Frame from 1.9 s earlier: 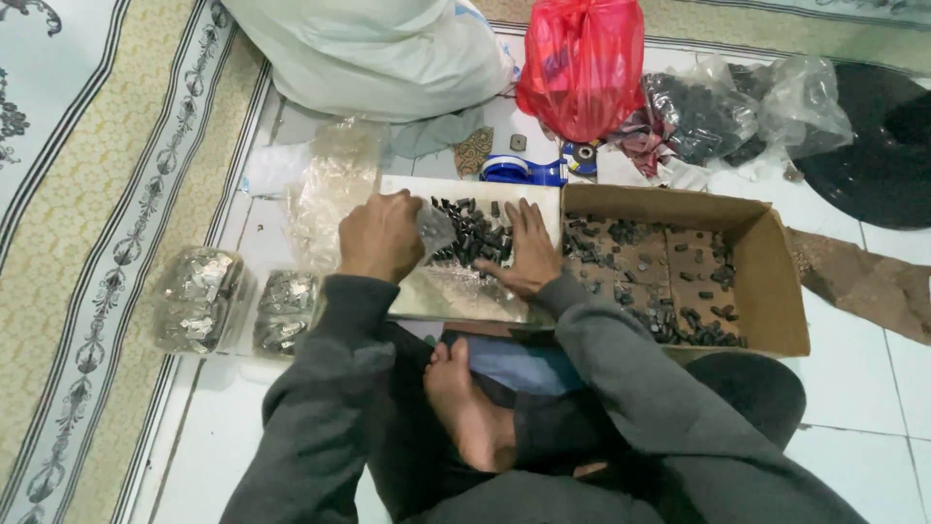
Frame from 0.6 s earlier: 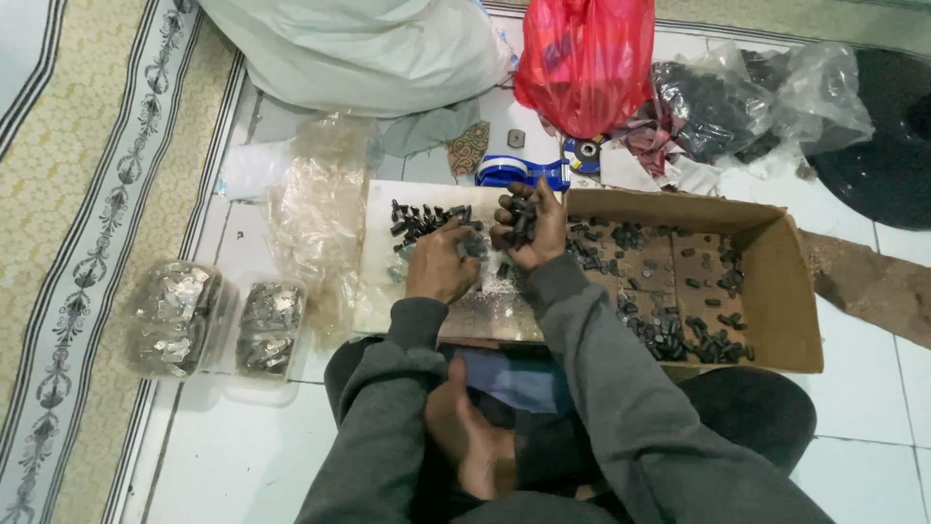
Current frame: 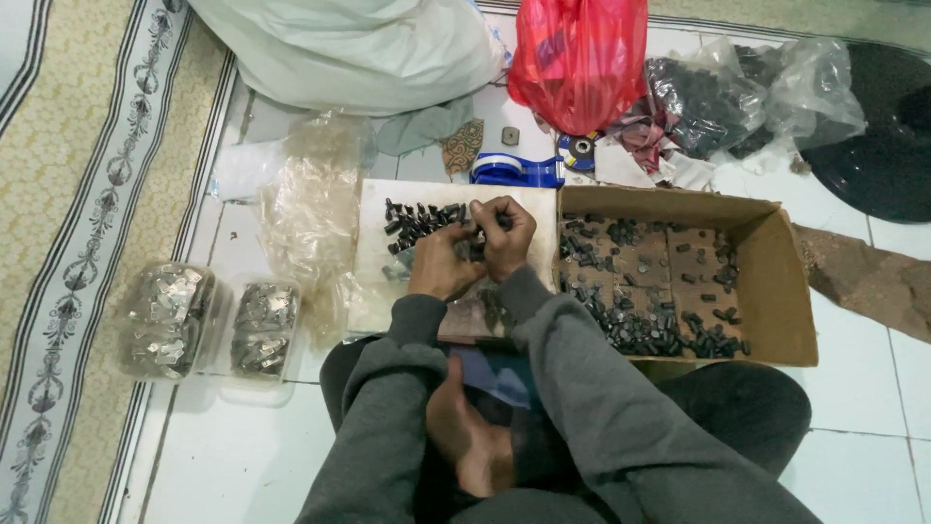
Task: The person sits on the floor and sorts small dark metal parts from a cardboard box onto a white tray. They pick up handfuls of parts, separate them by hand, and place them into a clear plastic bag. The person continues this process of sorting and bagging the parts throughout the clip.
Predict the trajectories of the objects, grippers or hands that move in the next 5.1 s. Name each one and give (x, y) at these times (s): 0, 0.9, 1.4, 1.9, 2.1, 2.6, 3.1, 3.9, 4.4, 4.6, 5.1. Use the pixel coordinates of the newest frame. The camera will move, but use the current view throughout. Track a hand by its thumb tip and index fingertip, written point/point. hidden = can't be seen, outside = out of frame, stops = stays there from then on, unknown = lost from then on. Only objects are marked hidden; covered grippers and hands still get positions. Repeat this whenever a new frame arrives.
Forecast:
small clear plastic bag: (402, 265) (402, 265) (404, 263) (408, 258) (406, 259) (404, 258) (406, 259) (409, 267) (335, 252) (317, 259) (389, 239)
bunch of small dark metal parts: (483, 233) (481, 245) (477, 249) (474, 246) (457, 261) (457, 261) (457, 261) (457, 261) (457, 261) (457, 261) (450, 237)
left hand: (484, 262)/(476, 236) (486, 263)/(472, 234) (480, 262)/(473, 242) (471, 266)/(469, 230) (469, 264)/(465, 231) (463, 261)/(461, 226) (462, 252)/(459, 225) (392, 246)/(392, 205) (295, 236)/(317, 191) (291, 223)/(330, 180) (355, 244)/(377, 202)
right hand: (479, 199)/(486, 220) (492, 218)/(487, 230) (482, 235)/(476, 237) (491, 233)/(491, 182) (489, 218)/(487, 190) (478, 246)/(481, 235) (474, 251)/(488, 239) (415, 209)/(439, 227) (343, 189)/(367, 224) (403, 191)/(413, 182) (399, 251)/(401, 230)

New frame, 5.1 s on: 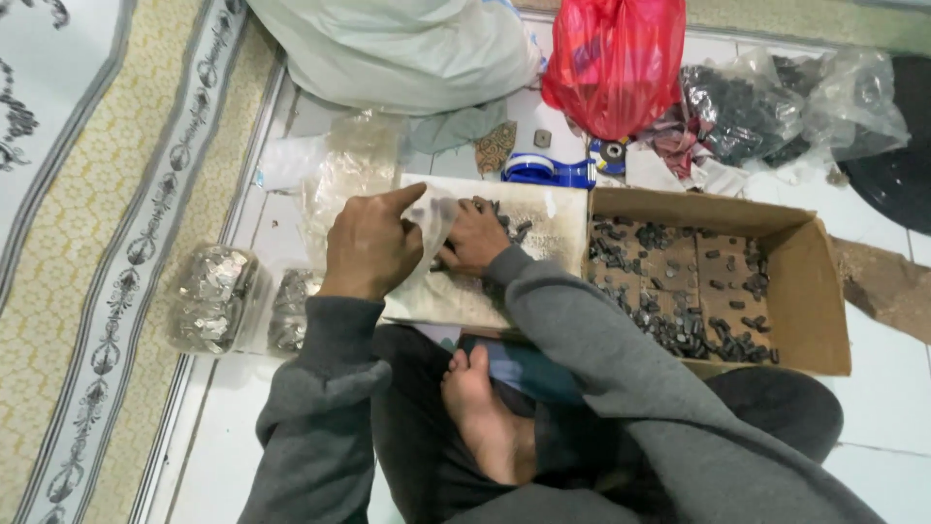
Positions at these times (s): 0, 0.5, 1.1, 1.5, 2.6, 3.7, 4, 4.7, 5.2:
small clear plastic bag: (431, 226) (479, 235) (411, 263) (410, 263) (425, 264) stops
bunch of small dark metal parts: (483, 230) (508, 228) (503, 230) (516, 203) (540, 219) (539, 225) (554, 225) (533, 207) (524, 223)
left hand: (400, 229)/(421, 191) (462, 233)/(473, 196) (486, 240)/(493, 205) (486, 237)/(496, 200) (516, 245)/(520, 207) (509, 241)/(515, 214) (497, 237)/(505, 211) (508, 228)/(520, 201) (497, 235)/(504, 212)
right hand: (432, 243)/(434, 223) (455, 246)/(473, 239) (472, 222)/(482, 213) (507, 174)/(512, 202) (558, 170)/(540, 196) (561, 190)/(552, 206) (567, 195)/(566, 209) (555, 167)/(536, 198) (548, 183)/(529, 208)

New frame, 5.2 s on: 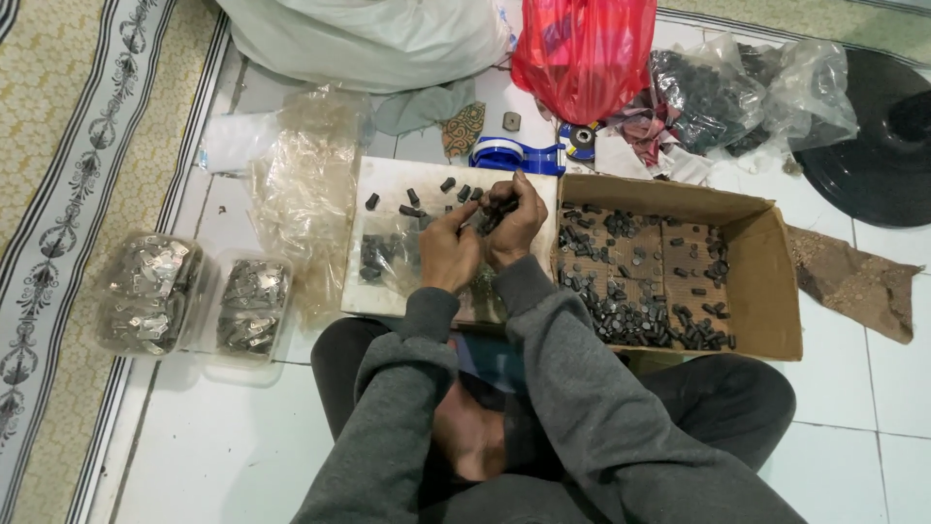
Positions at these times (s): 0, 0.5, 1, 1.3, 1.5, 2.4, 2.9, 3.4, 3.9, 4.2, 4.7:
small clear plastic bag: (391, 255) (391, 256) (390, 256) (380, 255) (380, 254) (382, 249) (415, 237) (401, 239) (396, 255) (394, 234) (348, 216)
bunch of small dark metal parts: (493, 214) (479, 227) (471, 224) (465, 228) (465, 250) (465, 250) (465, 250) (465, 250) (465, 250) (465, 250) (437, 239)
left hand: (465, 225)/(472, 200) (457, 232)/(457, 212) (458, 235)/(457, 210) (442, 236)/(435, 206) (444, 241)/(428, 211) (457, 221)/(425, 189) (387, 210)/(375, 173) (366, 209)/(379, 187) (383, 222)/(395, 171) (364, 216)/(369, 161) (315, 200)/(327, 155)
right hand: (518, 171)/(498, 198) (501, 191)/(483, 211) (491, 203)/(469, 196) (496, 192)/(469, 176) (521, 185)/(496, 165) (470, 220)/(473, 216) (439, 199)/(440, 196) (427, 190)/(431, 192) (411, 200)/(398, 180) (393, 153)/(403, 149) (447, 226)/(477, 193)

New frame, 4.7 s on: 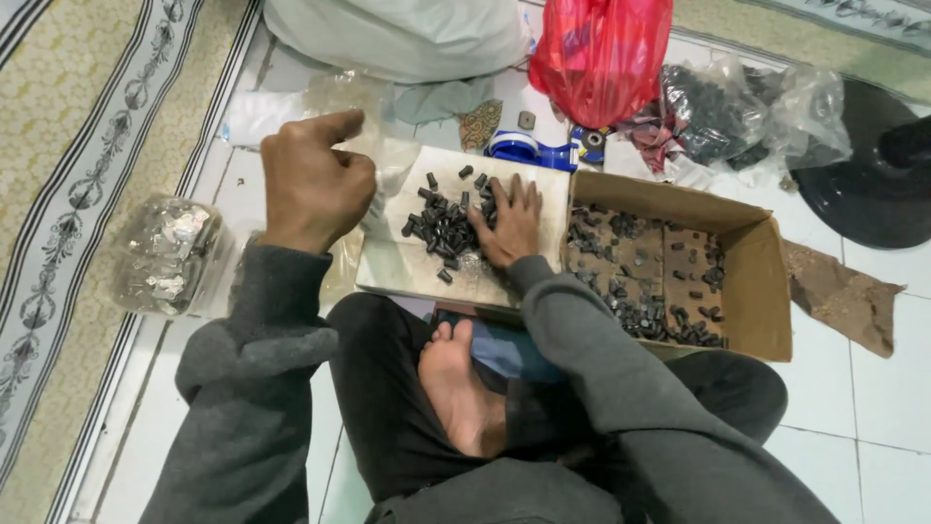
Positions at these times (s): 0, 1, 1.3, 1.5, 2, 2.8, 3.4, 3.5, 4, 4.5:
small clear plastic bag: (381, 182) (389, 209) (397, 210) stops
bunch of small dark metal parts: (452, 221) (538, 183) (545, 155) (517, 158) (509, 167) (506, 176) (511, 174) (504, 184) hidden hidden
left hand: (353, 163)/(366, 122) (472, 197)/(480, 159) (478, 197)/(484, 154) (489, 198)/(490, 158) (480, 201)/(485, 158) stops
right hand: (464, 209)/(493, 181) (550, 149)/(538, 162) (571, 108)/(551, 127) (539, 115)/(531, 141) (522, 116)/(520, 147) (522, 140)/(523, 160) (522, 148)/(524, 157) (522, 149)/(523, 162) (527, 158)/(525, 161) (527, 160)/(520, 163)

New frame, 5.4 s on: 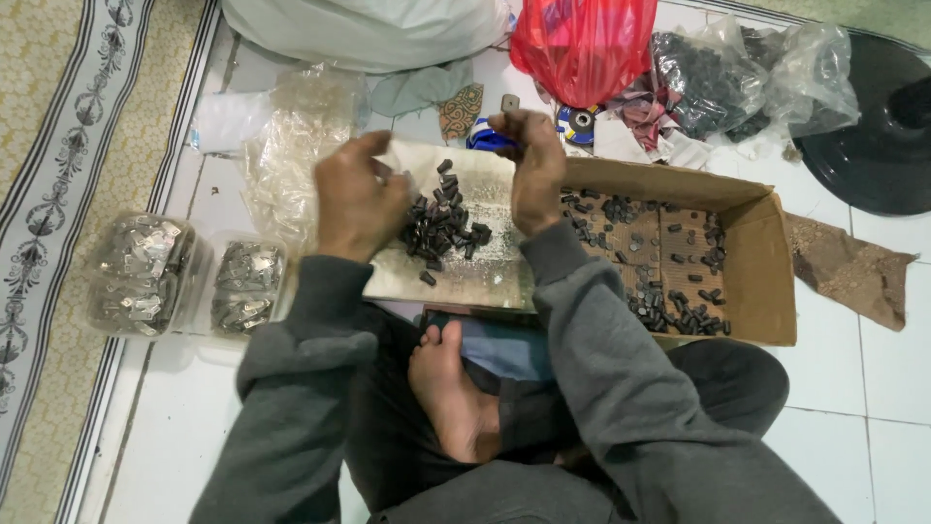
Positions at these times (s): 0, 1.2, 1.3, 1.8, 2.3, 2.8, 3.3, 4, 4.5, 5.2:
small clear plastic bag: (396, 196) (335, 185) (337, 183) (370, 185) (385, 191) (434, 195) (382, 219) (386, 220) stops
bunch of small dark metal parts: (441, 223) (415, 233) (416, 231) (431, 227) (427, 220) (454, 221) (485, 210) (486, 214) (481, 216) (505, 202)
left hand: (396, 176)/(389, 139) (298, 174)/(298, 138) (301, 175)/(301, 138) (345, 182)/(347, 146) (361, 190)/(365, 154) (418, 204)/(425, 169) (463, 214)/(473, 180) (469, 218)/(482, 191) (479, 219)/(488, 190) (480, 224)/(488, 184)
right hand: (537, 117)/(507, 113) (378, 200)/(378, 188) (379, 203)/(389, 194) (448, 224)/(443, 202) (410, 254)/(416, 192) (430, 229)/(447, 203) (477, 198)/(487, 198) (476, 219)/(481, 182) (469, 213)/(486, 202) (498, 169)/(497, 186)

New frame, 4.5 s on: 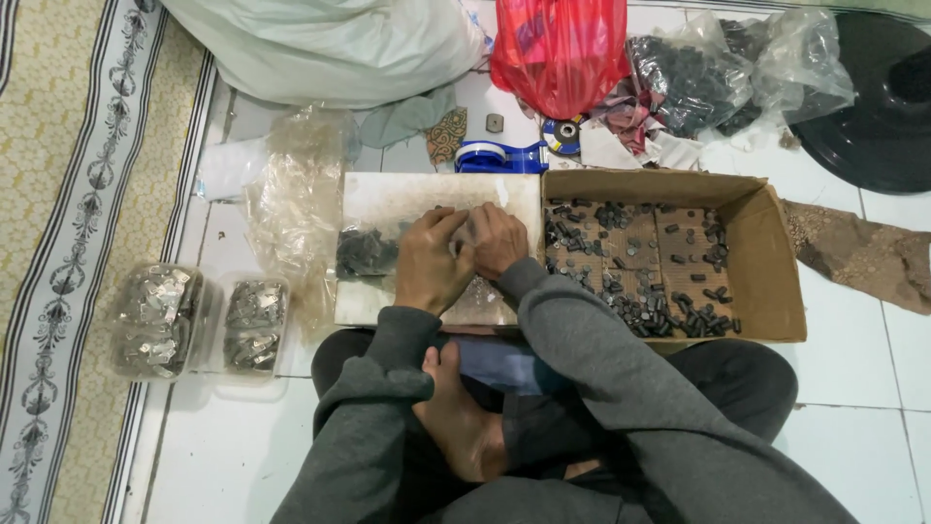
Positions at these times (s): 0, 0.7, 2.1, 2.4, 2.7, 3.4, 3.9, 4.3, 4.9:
small clear plastic bag: (372, 252) (373, 252) (372, 254) (372, 254) (371, 254) (390, 224) (403, 220) (350, 258) (356, 256)
bunch of small dark metal parts: (470, 237) (490, 222) (480, 224) (471, 232) (464, 239) (448, 253) (435, 246) (465, 241) (516, 202)
left hand: (460, 244)/(467, 215) (462, 248)/(466, 209) (461, 245)/(455, 204) (460, 246)/(457, 205) (460, 243)/(456, 206) (391, 214)/(391, 175) (392, 234)/(388, 180) (428, 244)/(426, 195) (438, 249)/(440, 198)
right hand: (459, 235)/(474, 223) (480, 190)/(483, 206) (506, 199)/(492, 218) (501, 203)/(481, 202) (504, 208)/(480, 210) (472, 237)/(487, 207) (419, 247)/(435, 228) (463, 227)/(463, 217) (527, 172)/(516, 190)

